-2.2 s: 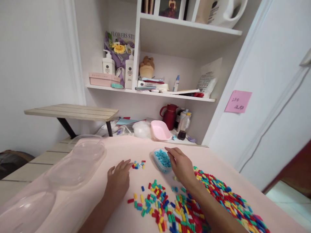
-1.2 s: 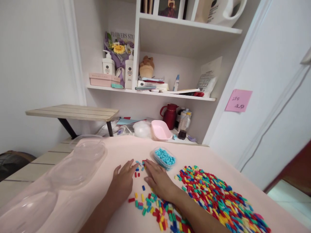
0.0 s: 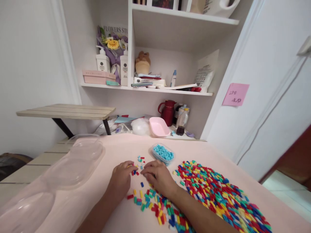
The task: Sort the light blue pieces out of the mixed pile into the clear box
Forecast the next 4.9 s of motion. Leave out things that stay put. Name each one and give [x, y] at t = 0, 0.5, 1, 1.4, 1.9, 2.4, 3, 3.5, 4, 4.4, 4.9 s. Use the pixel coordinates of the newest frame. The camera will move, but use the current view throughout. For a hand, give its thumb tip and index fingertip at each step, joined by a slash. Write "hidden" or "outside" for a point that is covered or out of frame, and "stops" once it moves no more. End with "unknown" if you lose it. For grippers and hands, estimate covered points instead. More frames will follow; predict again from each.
left hand: [125, 176]/[138, 170] [123, 171]/[134, 166] [123, 172]/[132, 172] [127, 176]/[138, 171] [125, 176]/[137, 170] [125, 177]/[138, 171] [123, 171]/[134, 169] [123, 170]/[133, 167] [121, 171]/[131, 167] [122, 170]/[132, 168] [125, 172]/[136, 166]
right hand: [147, 174]/[141, 174] [161, 155]/[155, 149] [152, 172]/[141, 167] [153, 179]/[138, 172] [153, 180]/[138, 171] [150, 173]/[142, 174] [159, 160]/[149, 153] [156, 165]/[146, 159] [143, 164]/[135, 153] [144, 162]/[138, 161] [149, 171]/[149, 173]

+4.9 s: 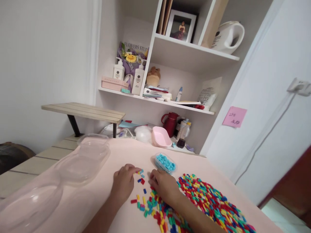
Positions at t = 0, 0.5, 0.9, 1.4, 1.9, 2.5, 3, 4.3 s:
right hand: [152, 178]/[152, 180] [145, 171]/[140, 170] [155, 163]/[152, 161] [157, 165]/[151, 164] [146, 176]/[143, 176] [167, 156]/[162, 154] [142, 174]/[141, 175] [163, 176]/[160, 153]

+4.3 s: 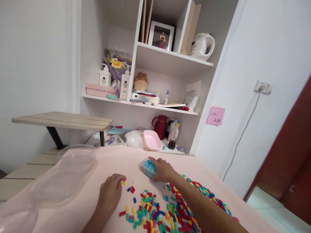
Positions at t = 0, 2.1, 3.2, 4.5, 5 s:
clear plastic lid: hidden outside outside [141, 207] [163, 170]
left hand: [117, 183]/[126, 181] outside outside [129, 222]/[129, 217] [133, 162]/[133, 157]
right hand: [154, 183]/[150, 158] [221, 179]/[211, 177] outside [160, 207]/[151, 187] [166, 158]/[162, 158]

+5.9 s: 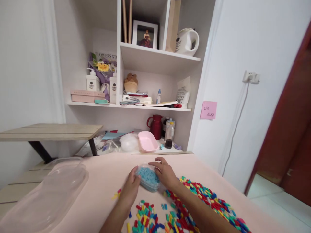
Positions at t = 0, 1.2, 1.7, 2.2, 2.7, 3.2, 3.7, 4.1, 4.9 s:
clear box of light blue pieces: [148, 178] [144, 177] [144, 178] [141, 175] [128, 185] [132, 186] [132, 185] [130, 187] [129, 184]
clear plastic lid: [149, 175] [144, 172] [144, 174] [143, 172] [131, 182] [134, 182] [134, 182] [138, 181] [160, 163]
left hand: [140, 175]/[138, 167] [140, 175]/[138, 170] [131, 166]/[132, 163] [131, 175]/[131, 169] [121, 183]/[135, 175] [125, 182]/[135, 174] [123, 181]/[134, 173] [120, 181]/[132, 173] [115, 179]/[125, 171]
right hand: [157, 170]/[149, 165] [143, 178]/[140, 170] [143, 196]/[141, 168] unknown

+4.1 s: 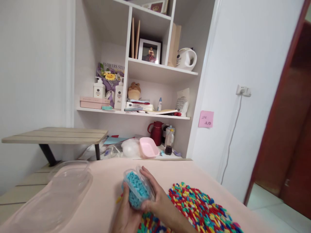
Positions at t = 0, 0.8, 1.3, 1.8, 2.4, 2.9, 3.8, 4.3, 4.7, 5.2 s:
clear box of light blue pieces: [136, 189] [134, 187] [135, 187] [140, 191] [140, 189] [138, 191] [144, 194] [144, 195] [145, 196] [142, 192]
clear plastic lid: [144, 183] [164, 167] [159, 169] [151, 183] [173, 164] [140, 185] [146, 191] [147, 191] [146, 192] [142, 188]
left hand: [126, 184]/[137, 177] [121, 182]/[130, 175] [123, 182]/[132, 174] [126, 184]/[137, 174] [129, 184]/[137, 177] [133, 186]/[141, 178] [136, 187]/[144, 182] [140, 189]/[148, 180] [139, 186]/[146, 181] [134, 185]/[142, 178]
right hand: [142, 209]/[142, 172] [173, 165]/[165, 173] [168, 167]/[159, 174] [156, 173]/[153, 167] [178, 163]/[175, 154] [142, 199]/[137, 180] [154, 220]/[142, 191] [149, 193]/[142, 180] [154, 193]/[147, 177] [146, 211]/[140, 182]

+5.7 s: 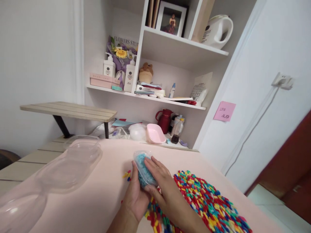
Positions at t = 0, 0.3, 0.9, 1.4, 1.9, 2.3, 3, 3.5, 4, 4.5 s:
clear box of light blue pieces: [145, 170] [144, 170] [144, 169] [144, 169] [144, 170] [145, 169] [141, 167] [149, 173] [154, 176] [150, 173]
clear plastic lid: [146, 168] [145, 168] [145, 167] [146, 167] [148, 166] [162, 153] [166, 160] [169, 164] [156, 173] [152, 170]
left hand: [138, 164]/[148, 160] [136, 165]/[147, 159] [136, 163]/[149, 159] [137, 166]/[149, 161] [134, 166]/[144, 159] [133, 163]/[144, 158] [129, 162]/[139, 158] [143, 166]/[149, 164] [147, 169]/[156, 163] [142, 168]/[152, 162]
right hand: [149, 185]/[144, 162] [152, 185]/[141, 164] [143, 195]/[142, 164] [147, 187]/[142, 163] [151, 182]/[148, 160] [171, 159]/[170, 149] unknown

